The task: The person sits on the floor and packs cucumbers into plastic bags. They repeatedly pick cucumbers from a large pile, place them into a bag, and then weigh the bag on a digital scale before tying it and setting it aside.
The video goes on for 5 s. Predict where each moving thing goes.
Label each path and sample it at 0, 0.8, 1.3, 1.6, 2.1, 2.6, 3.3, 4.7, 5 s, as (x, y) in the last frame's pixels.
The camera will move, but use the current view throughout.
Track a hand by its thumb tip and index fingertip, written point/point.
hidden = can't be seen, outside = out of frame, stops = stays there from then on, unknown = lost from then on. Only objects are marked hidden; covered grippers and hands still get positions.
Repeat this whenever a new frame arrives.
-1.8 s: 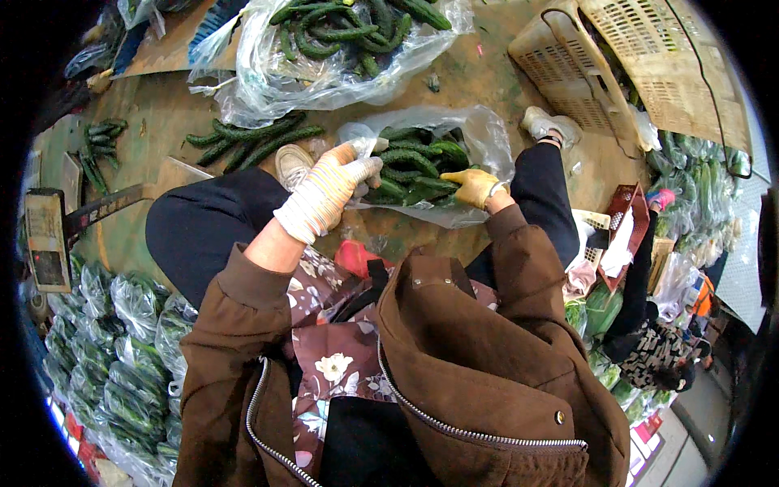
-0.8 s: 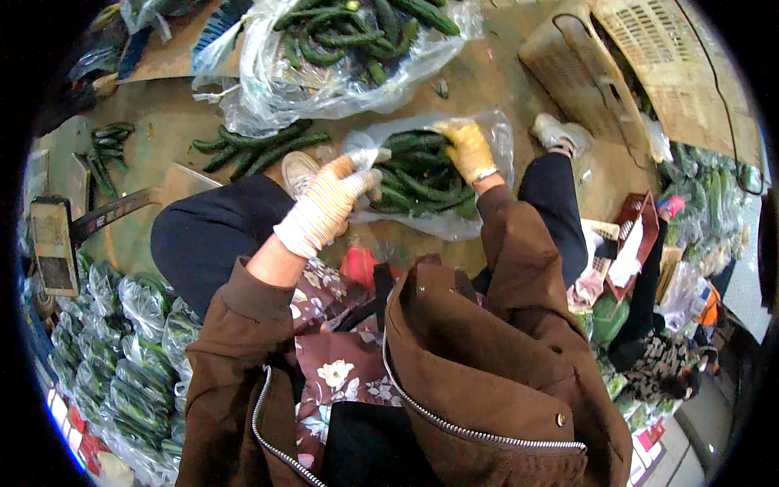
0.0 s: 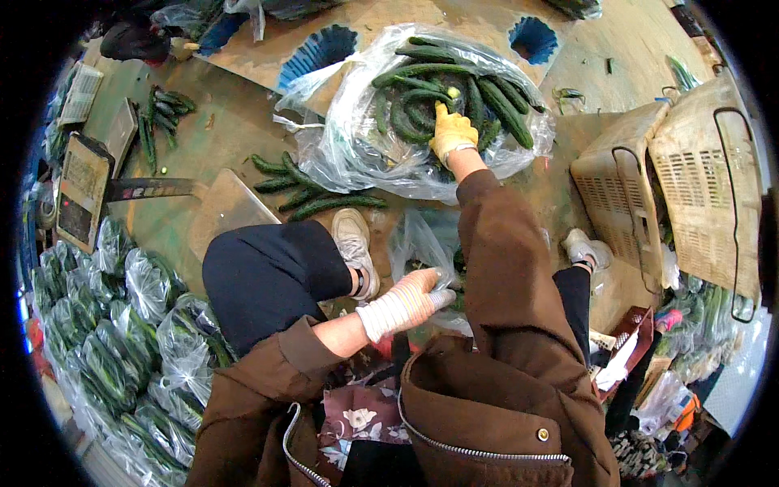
small clear plastic bag of cucumbers: (428, 262) (466, 272) (457, 278) (438, 266) (462, 277) (465, 275) (449, 263) (454, 259) (458, 256)
long bumpy cucumber: (426, 95) (551, 240) hidden hidden hidden hidden hidden hidden hidden
tightly curved cucumber: (407, 131) (407, 131) (407, 131) (397, 112) (549, 97) hidden hidden hidden hidden
dark green cucumber: hidden hidden hidden hidden (465, 109) (465, 109) (506, 115) hidden hidden
left hand: (449, 298)/(453, 289) (419, 249)/(429, 245) (450, 299)/(458, 289) (454, 297)/(462, 289) (450, 295)/(456, 284) (456, 296)/(459, 283) (456, 307)/(457, 294) (454, 304)/(454, 293) (451, 314)/(455, 304)
right hand: (435, 132)/(438, 107) (593, 289)/(579, 263) (500, 194)/(498, 189) (435, 119)/(438, 93) (584, 139)/(587, 121) (675, 151)/(685, 132) (509, 113)/(518, 109) (473, 42)/(468, 35) (477, 56)/(480, 47)

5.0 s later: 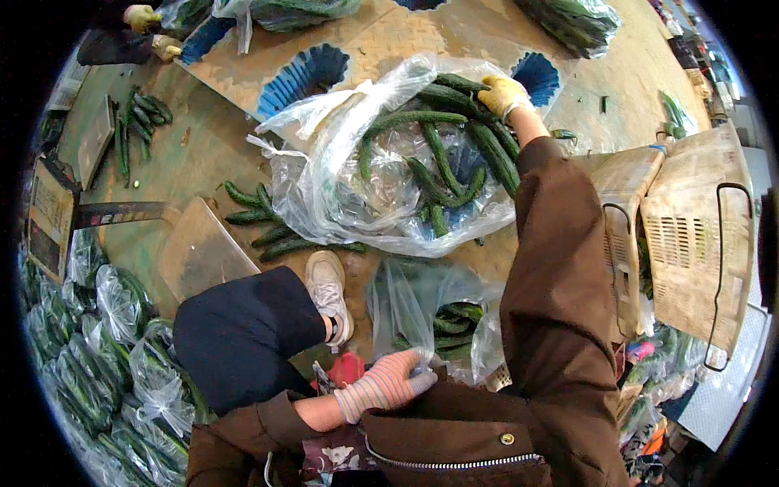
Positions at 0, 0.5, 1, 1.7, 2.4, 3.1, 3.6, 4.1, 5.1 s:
small clear plastic bag of cucumbers: (438, 319) (445, 326) (461, 346) (428, 329) (449, 333) (453, 356) (457, 349) (459, 352) (427, 438)
long dark cucumber: (463, 84) (504, 168) (455, 325) hidden hidden (444, 355) (443, 349) (442, 351) hidden
thick cucumber with pale green end: (493, 155) (493, 155) (493, 155) (493, 155) (526, 139) (563, 330) (407, 325) (441, 353) (434, 414)
left hand: (429, 377)/(433, 365) (422, 364)/(426, 352) (418, 350)/(426, 317) (423, 361)/(429, 344) (432, 362)/(437, 347) (416, 337)/(424, 325) (407, 337)/(417, 321) (418, 351)/(423, 335) (382, 379)/(379, 381)
right hand: (478, 95)/(481, 84) (529, 197)/(512, 197) (481, 341)/(486, 319) (454, 154)/(453, 133) (541, 132)/(543, 103) (558, 361)/(559, 336) (437, 345)/(429, 329) (519, 341)/(563, 335) (541, 430)/(517, 431)

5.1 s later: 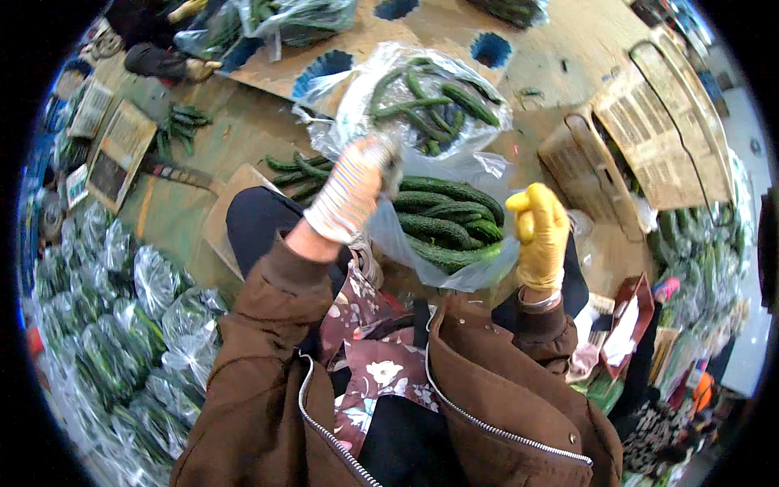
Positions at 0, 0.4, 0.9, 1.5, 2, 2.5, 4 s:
small clear plastic bag of cucumbers: (441, 219) (283, 163) (227, 217) (244, 230) (243, 231) (235, 246) (236, 255)
thick cucumber with pale green end: (453, 256) (256, 232) (204, 241) (225, 254) (225, 245) hidden hidden
short slim cucumber: hidden hidden hidden hidden hidden (420, 90) (446, 100)
left hand: (395, 146)/(395, 164) (123, 153)/(135, 167) (140, 242)/(150, 252) (187, 273)/(187, 273) (187, 278)/(189, 276) (187, 294)/(185, 292) (189, 285)/(186, 285)
right hand: (531, 193)/(516, 208) (382, 78)/(345, 114) (190, 129)/(202, 146) (222, 188)/(236, 160) (216, 179)/(233, 148) (449, 118)/(454, 109) (448, 112)/(454, 114)

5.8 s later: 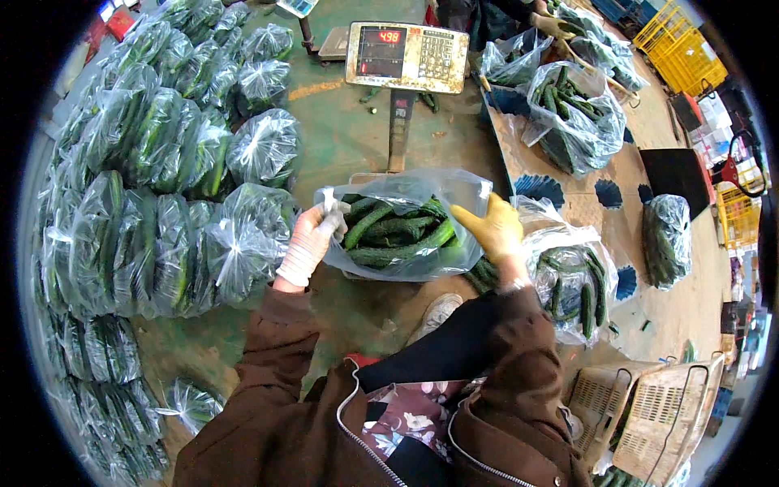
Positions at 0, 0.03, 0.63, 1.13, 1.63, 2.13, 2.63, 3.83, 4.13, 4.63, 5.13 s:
small clear plastic bag of cucumbers: (399, 226) (399, 226) (385, 235) (413, 230) (412, 221) (412, 221) (412, 221) (410, 235) (402, 233) (401, 234) (387, 232)
thick cucumber with pale green end: (404, 252) (404, 251) (415, 264) hidden hidden hidden hidden hidden hidden hidden hidden
long bent cucumber: (604, 300) (604, 300) (604, 300) (604, 300) (599, 298) (598, 308) (586, 318) (461, 232) (496, 226) (371, 214) (355, 235)
left hand: (340, 213)/(347, 208) (340, 206)/(348, 205) (344, 202)/(348, 196) (514, 233)/(521, 214) (581, 290)/(582, 288) (585, 293)/(585, 293) (591, 291)/(587, 280) (364, 214)/(365, 211) (388, 243)/(365, 202) (324, 236)/(332, 237) (301, 240)/(304, 229)
right hand: (471, 212)/(500, 196) (462, 204)/(485, 202) (487, 218)/(488, 214) (566, 331)/(559, 328) (594, 295)/(596, 288) (592, 309)/(597, 310) (576, 357)/(566, 347) (510, 253)/(521, 218) (523, 246)/(538, 216) (395, 223)/(401, 202) (396, 236)/(413, 237)

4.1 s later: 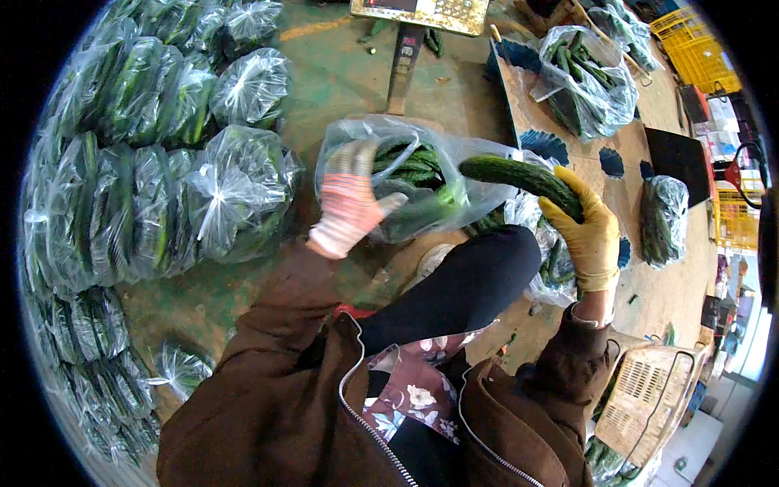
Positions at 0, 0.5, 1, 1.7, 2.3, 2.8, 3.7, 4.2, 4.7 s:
small clear plastic bag of cucumbers: (408, 178) (406, 178) (393, 175) (414, 180) (397, 178) (393, 181) (390, 181) (401, 173) (391, 172)
thick cucumber with pale green end: hidden hidden hidden hidden (401, 212) (396, 211) (389, 206) (394, 198) hidden
long bent cucumber: (526, 178) (382, 154) (354, 178) (399, 166) (394, 178) (387, 175) (370, 166) (378, 148) (362, 180)
straight slender cucumber: hidden hidden hidden (389, 191) (608, 235) (582, 253) (424, 156) (378, 154) hidden
left hand: (393, 187)/(371, 140) (322, 178)/(330, 180) (297, 182)/(301, 169) (328, 167)/(324, 140) (308, 162)/(289, 130) (317, 169)/(297, 139) (327, 183)/(325, 150) (344, 177)/(338, 141) (338, 171)/(333, 137)
right hand: (547, 204)/(564, 174) (404, 166)/(411, 143) (397, 181)/(414, 183) (395, 197)/(405, 185) (585, 272)/(584, 267) (569, 295)/(563, 289) (463, 159)/(475, 157) (404, 155)/(411, 156) (387, 191)/(380, 172)

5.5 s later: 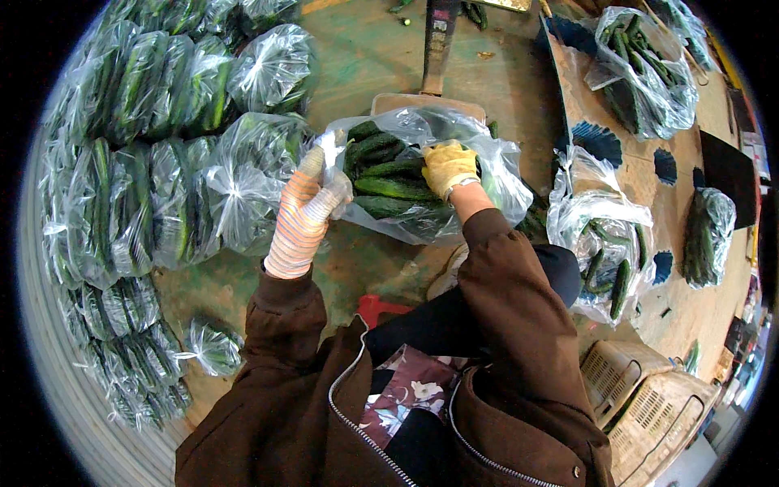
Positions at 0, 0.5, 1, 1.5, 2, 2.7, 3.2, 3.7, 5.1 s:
small clear plastic bag of cucumbers: (420, 175) (427, 175) (434, 182) (448, 176) (457, 187) (432, 191) (423, 181) (426, 186) (431, 179)
slightly curved cucumber: (408, 167) (447, 118) (434, 152) (577, 143) (626, 210) stops
left hand: (344, 184)/(338, 139) (352, 174)/(346, 135) (357, 173)/(344, 136) (363, 163)/(362, 140) (374, 161)/(373, 144) (445, 160)/(464, 196) (370, 188)/(353, 186) (341, 106)/(354, 104) (389, 100)/(387, 102)
right hand: (426, 168)/(430, 159) (486, 157)/(485, 141) (484, 181)/(485, 162) (614, 179)/(594, 175) (590, 196)/(581, 179) (449, 176)/(411, 144) (447, 200)/(462, 195) (451, 241)/(454, 238) (434, 202)/(429, 202)

